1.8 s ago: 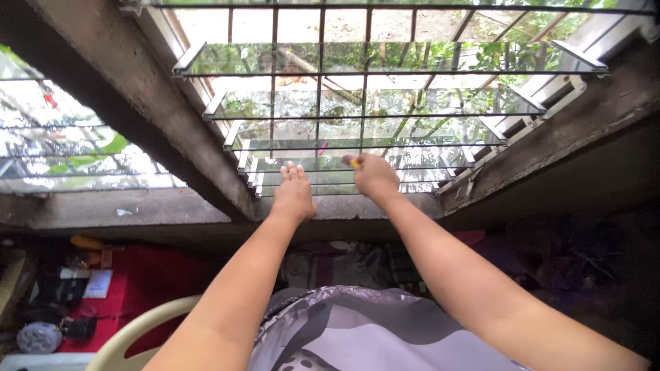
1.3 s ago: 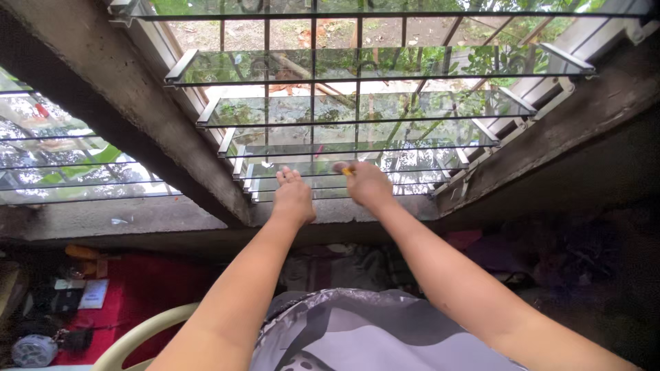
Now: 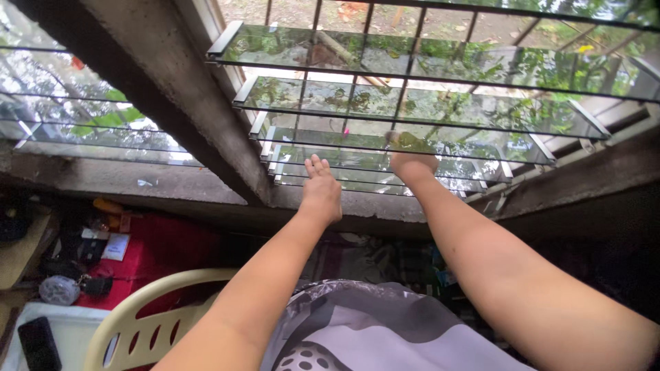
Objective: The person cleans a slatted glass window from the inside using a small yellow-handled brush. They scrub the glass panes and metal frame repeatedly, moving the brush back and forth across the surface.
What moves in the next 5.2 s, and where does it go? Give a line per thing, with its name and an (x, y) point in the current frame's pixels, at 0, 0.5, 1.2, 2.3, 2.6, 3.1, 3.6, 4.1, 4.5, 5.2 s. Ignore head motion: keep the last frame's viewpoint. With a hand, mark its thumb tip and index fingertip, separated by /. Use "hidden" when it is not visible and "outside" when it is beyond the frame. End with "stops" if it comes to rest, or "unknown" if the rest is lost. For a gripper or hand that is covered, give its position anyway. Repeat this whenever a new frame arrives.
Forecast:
small yellow-handled brush: (395, 144) (384, 142) (389, 160) (363, 162) (357, 153) (354, 141) (308, 149) (289, 149) (331, 157) (302, 147)
left hand: (330, 202)/(323, 170) (331, 203)/(324, 179) (332, 191)/(329, 159) (353, 170)/(349, 162) (347, 161)/(345, 157) (347, 150)/(341, 150) (305, 152)/(300, 156) (290, 155)/(293, 152) (322, 166)/(324, 158) (309, 155)/(312, 143)
right hand: (397, 143)/(398, 141) (379, 146)/(384, 142) (380, 165)/(381, 160) (371, 192)/(372, 184) (376, 194)/(374, 188) (379, 197)/(374, 191) (362, 197)/(356, 193) (350, 199)/(344, 197) (351, 197)/(345, 196) (386, 190)/(388, 160)

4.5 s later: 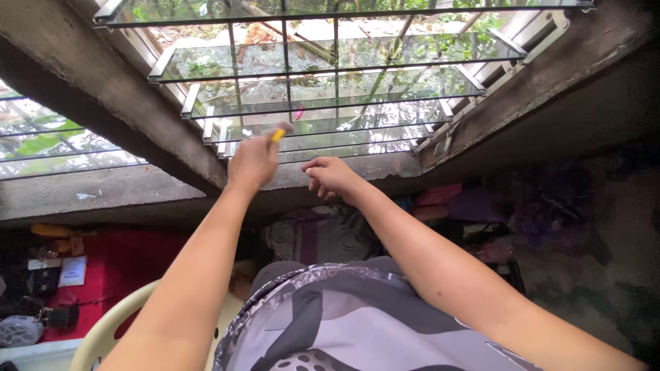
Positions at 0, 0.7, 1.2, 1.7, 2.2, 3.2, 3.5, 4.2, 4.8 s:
small yellow-handled brush: (278, 134) (245, 130) (250, 118) (239, 128) (223, 131) (266, 127) (261, 122) (271, 124) (271, 124)
left hand: (270, 144)/(271, 137) (253, 135)/(255, 123) (249, 128)/(241, 134) (237, 133)/(237, 131) (228, 139)/(232, 124) (268, 146)/(257, 145) (290, 145)/(247, 145) (301, 155)/(239, 136) (306, 155)/(244, 129)
right hand: (308, 171)/(303, 172) (343, 157)/(339, 126) (340, 171)/(339, 124) (341, 176)/(341, 127) (340, 174)/(341, 127) (332, 170)/(339, 123) (322, 158)/(343, 117) stops

